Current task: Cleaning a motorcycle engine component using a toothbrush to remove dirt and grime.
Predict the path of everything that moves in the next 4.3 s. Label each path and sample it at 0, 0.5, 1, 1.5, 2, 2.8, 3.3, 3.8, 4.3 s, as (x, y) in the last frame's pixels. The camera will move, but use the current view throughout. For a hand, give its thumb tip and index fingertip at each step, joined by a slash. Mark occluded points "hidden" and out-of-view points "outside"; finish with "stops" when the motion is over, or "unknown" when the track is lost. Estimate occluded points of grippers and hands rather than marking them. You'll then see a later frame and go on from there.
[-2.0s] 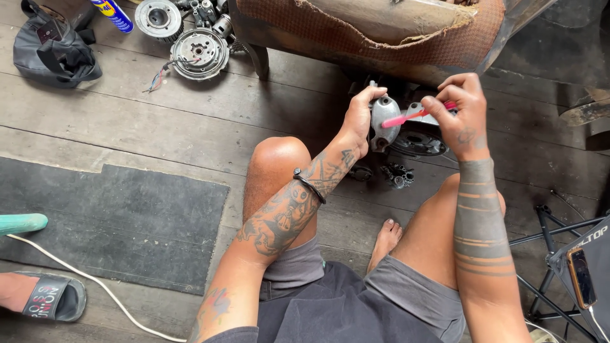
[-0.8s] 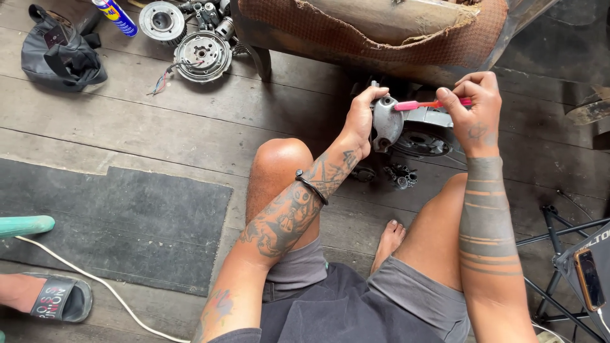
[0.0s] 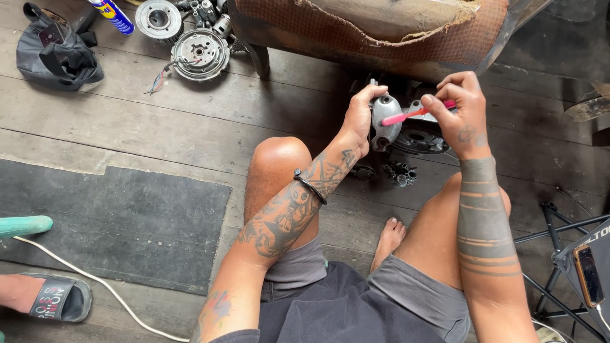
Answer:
pink and red toothbrush: (419, 112) (427, 102) (422, 103) (420, 108) (429, 99) (415, 111) (423, 104) (424, 99) (415, 114)
right hand: (422, 96)/(432, 106) (433, 87)/(437, 100) (427, 88)/(436, 99) (424, 93)/(431, 103) (436, 85)/(441, 99) (419, 96)/(423, 106) (429, 91)/(432, 103) (430, 86)/(435, 100) (419, 99)/(428, 108)

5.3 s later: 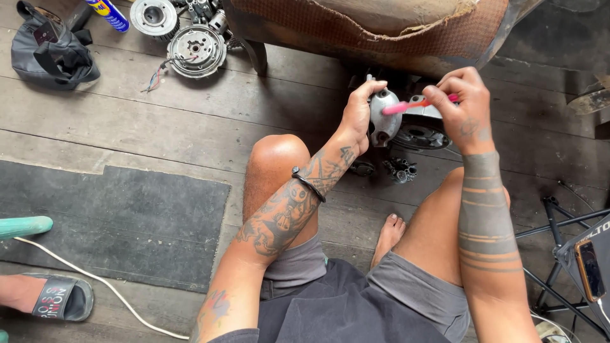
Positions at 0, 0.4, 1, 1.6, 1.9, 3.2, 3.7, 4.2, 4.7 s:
pink and red toothbrush: (420, 104) (426, 97) (431, 99) (429, 98) (427, 100) (432, 96) (431, 108) (511, 53) (540, 62)
domed silver metal engine component: (384, 117) (385, 114) (388, 112) (387, 113) (388, 113) (389, 113) (395, 114) (414, 59) (453, 65)
left hand: (385, 83)/(386, 92) (396, 80)/(392, 88) (380, 80)/(392, 90) (377, 77)/(392, 90) (379, 77)/(392, 89) (379, 78)/(396, 90) (386, 76)/(394, 87) (400, 16)/(413, 27) (446, 20)/(456, 35)
right hand: (426, 89)/(432, 100) (432, 82)/(438, 96) (437, 85)/(443, 98) (433, 87)/(439, 98) (434, 88)/(439, 96) (440, 83)/(446, 94) (439, 94)/(451, 102) (533, 37)/(548, 58) (559, 40)/(573, 62)

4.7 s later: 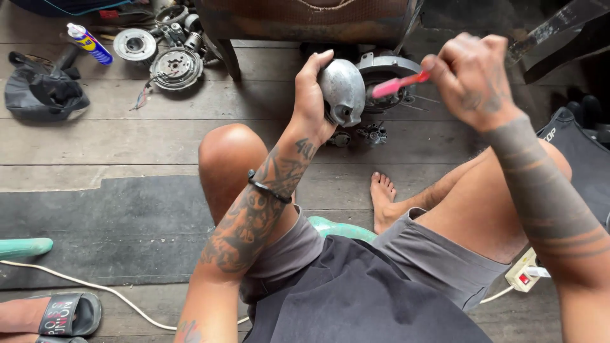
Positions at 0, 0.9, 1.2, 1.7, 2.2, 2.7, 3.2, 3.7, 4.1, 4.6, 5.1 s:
pink and red toothbrush: (416, 78) (411, 94) (431, 105) (443, 78) (436, 84) (441, 79) (420, 82) (412, 104) (411, 90) (410, 87) (413, 92)
domed silver metal engine component: (342, 91) (377, 102) (379, 119) (389, 123) (402, 110) (389, 95) (382, 94) (382, 103) stops
left hand: (323, 54)/(338, 65) (384, 62)/(394, 83) (383, 78)/(401, 93) (390, 82)/(411, 92) (404, 91)/(420, 71) (386, 91)/(398, 52) (396, 110)/(393, 43) (396, 122)/(393, 44) (394, 124)/(378, 45) (388, 114)/(376, 41) (392, 115)/(375, 41)
right hand: (422, 59)/(442, 74) (421, 83)/(445, 79) (443, 95)/(461, 89) (451, 64)/(465, 75) (445, 72)/(450, 86) (452, 73)/(457, 78) (430, 76)/(435, 86) (421, 93)/(430, 120) (420, 88)/(423, 95) (423, 90)/(429, 96) (424, 96)/(429, 101)

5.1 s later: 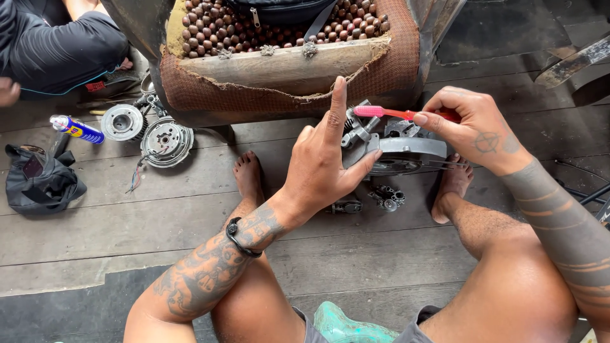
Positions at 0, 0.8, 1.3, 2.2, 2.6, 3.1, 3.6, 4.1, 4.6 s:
domed silver metal engine component: (358, 144) (348, 153) (350, 154) (342, 141) stops
left hand: (377, 150)/(338, 85) (352, 161)/(326, 74) (356, 164)/(331, 78) (354, 147)/(319, 71) (359, 148)/(320, 73) (357, 150)/(320, 77) stops
right hand: (418, 119)/(425, 123) (424, 121)/(432, 118) (427, 119)/(435, 116) (427, 118)/(435, 133) (429, 118)/(433, 125) (429, 124)/(431, 130) (422, 124)/(423, 135) (426, 121)/(430, 126) (429, 122)/(434, 125)

